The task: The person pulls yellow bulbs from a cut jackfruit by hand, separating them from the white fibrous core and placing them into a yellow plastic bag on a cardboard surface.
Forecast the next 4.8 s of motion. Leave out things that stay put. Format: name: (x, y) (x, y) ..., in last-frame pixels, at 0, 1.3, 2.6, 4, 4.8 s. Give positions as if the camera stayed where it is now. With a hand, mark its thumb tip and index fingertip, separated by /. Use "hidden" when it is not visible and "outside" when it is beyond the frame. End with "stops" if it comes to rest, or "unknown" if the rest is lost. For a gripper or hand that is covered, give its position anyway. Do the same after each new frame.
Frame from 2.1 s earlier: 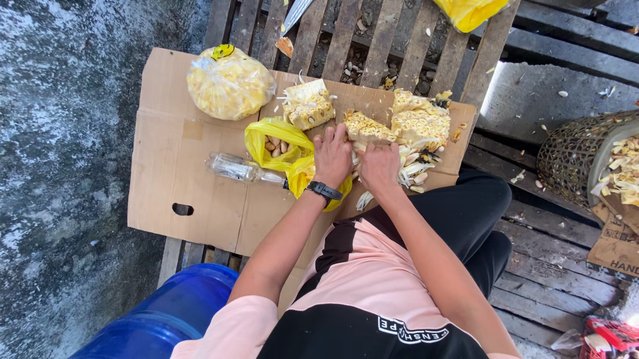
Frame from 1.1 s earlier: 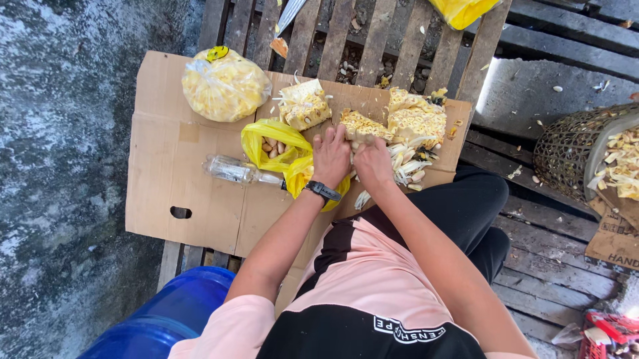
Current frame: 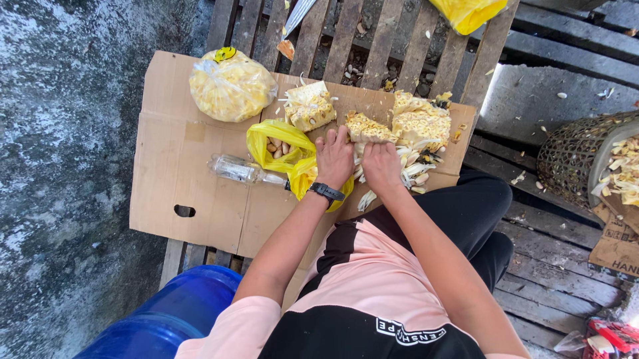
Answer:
yellow jackfruit bulb: hidden (437, 180) (461, 200) (457, 219) (449, 212)
cut jackfruit chunk with white fibres: (368, 133) (384, 155) stops
left hand: (350, 154)/(350, 152) (420, 187)/(421, 161) (454, 219)/(450, 206) (440, 222)/(444, 216) (445, 215)/(449, 208)
right hand: (371, 157)/(372, 148) (447, 185)/(436, 171) (452, 219)/(458, 220) (473, 222)/(487, 198) (451, 220)/(459, 195)

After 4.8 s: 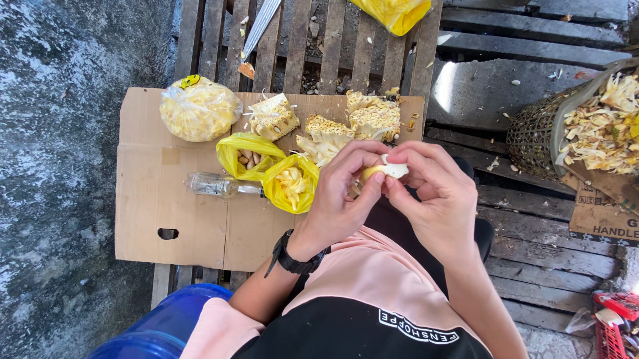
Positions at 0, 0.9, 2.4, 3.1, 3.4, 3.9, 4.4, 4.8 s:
yellow jackfruit bulb: (383, 172) (360, 150) (371, 156) (365, 164) (354, 149) (350, 156) (362, 167) (298, 167)
left hand: (380, 176)/(383, 168) (348, 153)/(348, 142) (367, 157)/(370, 142) (354, 164)/(358, 145) (352, 159)/(346, 133) (359, 162)/(352, 143) (350, 174)/(350, 161) (292, 168)/(293, 159)
right hand: (387, 180)/(388, 155) (373, 156)/(368, 147) (375, 172)/(376, 152) (382, 165)/(372, 158) (362, 176)/(364, 162) (370, 171)/(372, 150) (389, 165)/(381, 155) (387, 147)/(382, 138)

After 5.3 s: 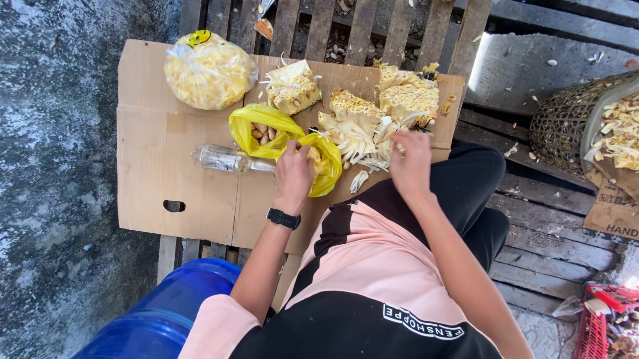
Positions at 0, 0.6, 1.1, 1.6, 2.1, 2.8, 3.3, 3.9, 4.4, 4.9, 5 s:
yellow jackfruit bulb: hidden hidden hidden (384, 124) (412, 143) (449, 171) (426, 172) (411, 168) (433, 168) stops
cut jackfruit chunk with white fibres: (352, 117) (352, 117) (355, 110) (357, 111) (369, 130) stops
left hand: (308, 159)/(308, 149) (387, 147)/(388, 137) (360, 133)/(360, 130) (372, 137)/(373, 129) (407, 147)/(409, 133) (453, 185)/(451, 159) (436, 192)/(438, 172) (405, 180)/(415, 150) (434, 186)/(429, 157) (426, 176)/(425, 150) (429, 182)/(428, 160)
right hand: (390, 149)/(387, 142) (405, 141)/(407, 134) (399, 145)/(400, 137) (383, 129)/(391, 126) (434, 168)/(431, 164) (467, 185)/(467, 169) (455, 152)/(442, 144) (409, 148)/(405, 133) (436, 186)/(448, 175) (432, 185)/(435, 169) (433, 186)/(435, 172)

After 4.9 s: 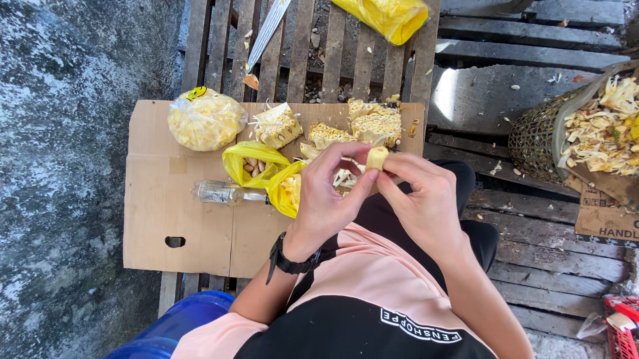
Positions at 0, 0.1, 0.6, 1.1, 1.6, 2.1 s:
yellow jackfruit bulb: (376, 159) (375, 160) (386, 166) (377, 171) (375, 178) (369, 179)
left hand: (372, 169)/(366, 147) (375, 173)/(370, 154) (372, 178)/(373, 163) (360, 172)/(363, 170) (364, 182)/(371, 182) (343, 172)/(357, 172)
right hand: (378, 176)/(379, 163) (378, 176)/(377, 164) (407, 162)/(396, 161) (408, 181)/(402, 146) (375, 191)/(385, 166) (402, 178)/(393, 168)

